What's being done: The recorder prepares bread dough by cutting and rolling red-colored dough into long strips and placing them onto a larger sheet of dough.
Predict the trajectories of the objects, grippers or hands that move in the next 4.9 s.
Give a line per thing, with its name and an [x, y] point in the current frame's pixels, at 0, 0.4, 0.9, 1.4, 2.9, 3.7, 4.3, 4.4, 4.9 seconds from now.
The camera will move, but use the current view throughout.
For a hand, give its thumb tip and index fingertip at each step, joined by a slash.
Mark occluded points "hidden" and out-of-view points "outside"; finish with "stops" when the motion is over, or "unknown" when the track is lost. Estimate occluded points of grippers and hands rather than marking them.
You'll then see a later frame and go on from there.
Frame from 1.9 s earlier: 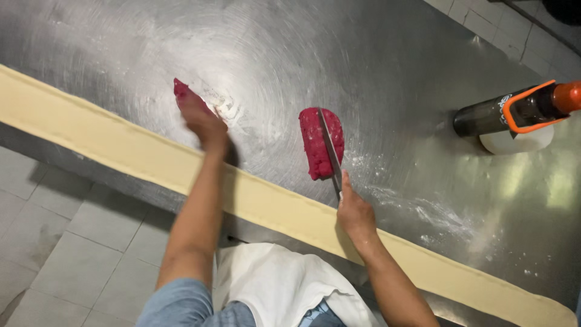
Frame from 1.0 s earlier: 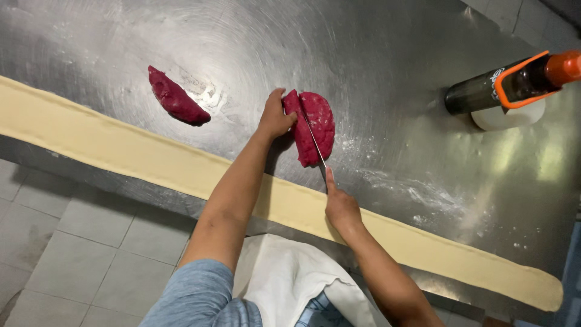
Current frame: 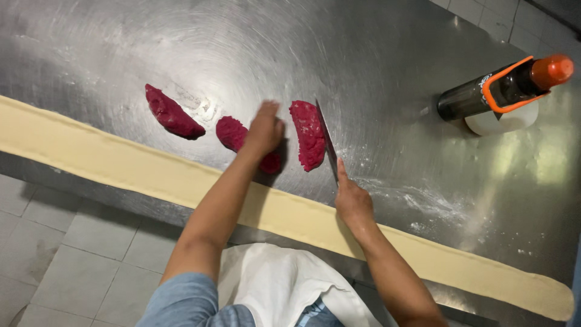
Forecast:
kitchen knife with dark handle: [331, 151] [319, 147] [321, 157] [313, 173] [368, 169] [383, 212] [403, 139] [417, 135] [402, 51]
red dough strip: [306, 136] [306, 147] [303, 143] [288, 147] [312, 157] [295, 145] [264, 101] [268, 101] [304, 113]
red dough strip: [317, 133] [317, 133] [317, 133] [317, 133] [317, 133] [317, 133] [291, 107] [294, 109] [319, 114]
left hand: [280, 122]/[277, 103] [305, 133]/[300, 108] [298, 132]/[291, 112] [282, 119]/[266, 104] [314, 128]/[315, 120] [357, 162]/[343, 155] [291, 103]/[296, 87] [292, 94]/[292, 80] [296, 101]/[308, 87]
right hand: [343, 188]/[342, 158] [332, 191]/[327, 159] [335, 200]/[331, 169] [335, 213]/[327, 184] [367, 194]/[366, 181] [379, 237]/[379, 215] [411, 199]/[411, 179] [420, 183]/[426, 166] [406, 83]/[411, 71]

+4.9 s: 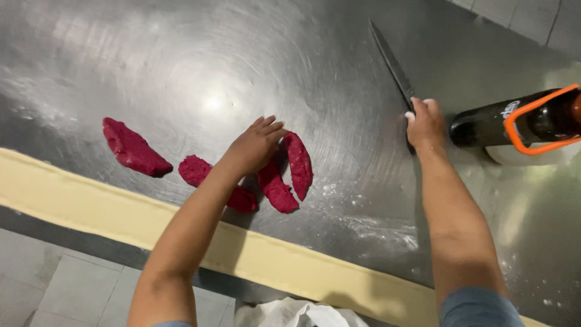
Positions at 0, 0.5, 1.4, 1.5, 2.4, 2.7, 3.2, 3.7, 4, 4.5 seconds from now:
kitchen knife with dark handle: [401, 84] [390, 176] stops
red dough strip: [274, 182] [276, 191] [236, 307] stops
red dough strip: [299, 164] [288, 178] [377, 252] [391, 237] [396, 229] [370, 218] [357, 217] [366, 229] [363, 205] [353, 220]
left hand: [271, 150]/[284, 132] [270, 162]/[285, 152] [378, 265]/[362, 242] [388, 252]/[375, 223] [368, 247]/[379, 225] [372, 220]/[369, 196] [333, 223]/[330, 201] [325, 240]/[322, 215] [347, 188]/[340, 163] [318, 215]/[310, 193]
right hand: [406, 114]/[413, 99] [272, 207]/[303, 153] [380, 265]/[380, 241] [398, 253]/[398, 230] [397, 255]/[408, 231] [371, 214]/[378, 194] [369, 234]/[379, 210] [385, 244]/[405, 224] [372, 190]/[391, 166] [391, 225]/[399, 201]

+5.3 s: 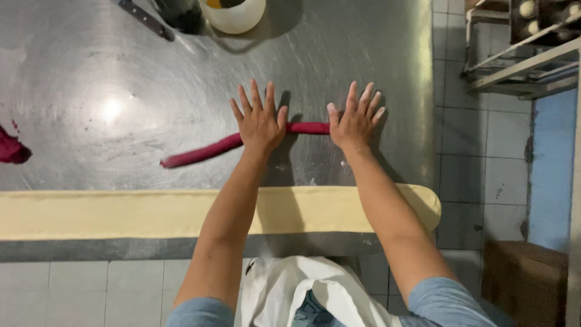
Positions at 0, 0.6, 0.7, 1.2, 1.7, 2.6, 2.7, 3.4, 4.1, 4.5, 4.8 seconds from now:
red dough strip: [272, 131] [283, 142] [276, 126] [292, 161] [300, 160] [320, 164] [322, 161] [313, 143] [305, 139] [312, 149] [350, 174]
left hand: [286, 110]/[272, 85] [246, 129]/[231, 105] [227, 103]/[204, 78] [290, 168]/[288, 158] [373, 158]/[376, 145] [201, 171]/[210, 164] [211, 165]/[222, 163] [268, 145]/[260, 124] [282, 156]/[275, 137] [279, 159]/[273, 149] [301, 179]/[297, 165]
right hand: [329, 111]/[352, 86] [289, 136]/[305, 105] [298, 104]/[321, 72] [383, 164]/[393, 153] [388, 160]/[392, 143] [226, 178]/[222, 167] [229, 173]/[226, 168] [283, 141]/[293, 114] [335, 147]/[352, 118] [361, 153]/[364, 138] [404, 172]/[404, 157]

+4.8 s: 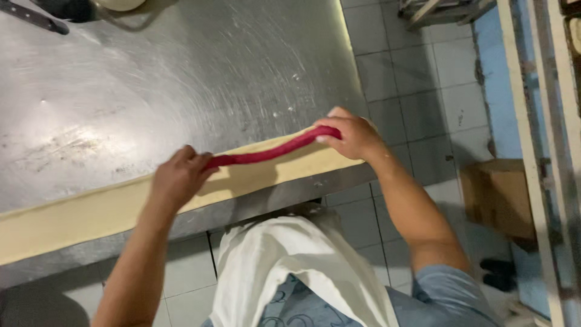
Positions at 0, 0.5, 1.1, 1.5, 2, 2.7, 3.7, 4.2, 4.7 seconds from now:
red dough strip: [259, 156] [259, 157] [256, 149] [267, 154] [267, 154] [256, 170] [240, 189] [247, 191] [269, 199]
left hand: [218, 172]/[210, 159] [293, 153]/[290, 136] [332, 128]/[329, 120] [335, 108]/[322, 98] [342, 115]/[339, 106] [329, 157]/[324, 137] [198, 200]/[192, 185] [196, 199]/[191, 186] [202, 209]/[195, 195]
right hand: [319, 141]/[318, 125] [337, 143]/[333, 119] [341, 142]/[346, 118] [342, 141]/[354, 128] [351, 141]/[352, 131] [354, 151]/[368, 130] [239, 191]/[231, 174] [223, 199]/[220, 178] [218, 209]/[218, 195]

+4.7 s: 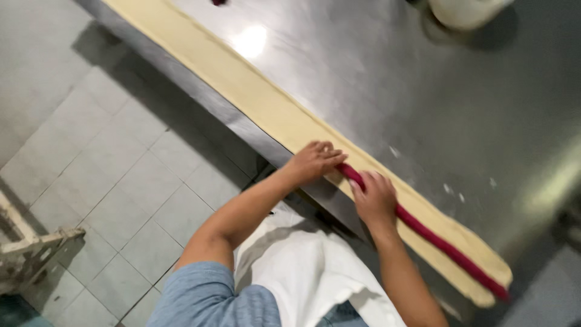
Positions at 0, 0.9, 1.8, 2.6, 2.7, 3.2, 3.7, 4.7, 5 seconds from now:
red dough strip: hidden [275, 32] [322, 101] [333, 86] [323, 107] [325, 66] [324, 59] [346, 115] [344, 104]
red dough strip: [413, 223] [573, 211] stops
left hand: [333, 168]/[342, 155] [314, 21]/outside [317, 115]/[328, 91] [330, 75]/[338, 48] [315, 109]/[322, 80] [328, 66]/[335, 43] [312, 59]/[323, 40] [365, 113]/[373, 88] [331, 116]/[341, 93]
right hand: [352, 183]/[360, 173] [324, 197]/[330, 186] [332, 148]/[343, 133] [337, 88]/[353, 68] [320, 125]/[336, 101] [320, 79]/[339, 59] [312, 83]/[330, 57] [373, 115]/[399, 104] [367, 129]/[385, 113]

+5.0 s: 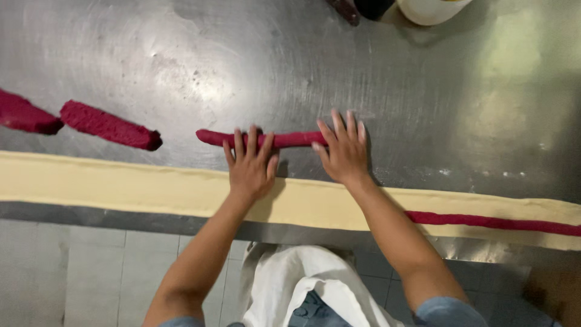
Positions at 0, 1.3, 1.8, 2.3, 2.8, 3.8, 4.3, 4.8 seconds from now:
red dough strip: [280, 140] [300, 151] [287, 111] [290, 134] [272, 141] [313, 167] [323, 171] [331, 156]
left hand: [275, 159]/[270, 133] [245, 170]/[231, 145] [233, 108]/[196, 86] [224, 124]/[198, 106] [330, 154]/[329, 132] [218, 171]/[203, 150] [228, 177]/[217, 159] [265, 167]/[255, 140]
right hand: [315, 147]/[321, 121] [348, 156]/[368, 135] [293, 85]/[321, 55] [350, 101]/[369, 73] [337, 148]/[351, 125] [214, 167]/[208, 148] [235, 174]/[231, 148] [321, 163]/[333, 141]

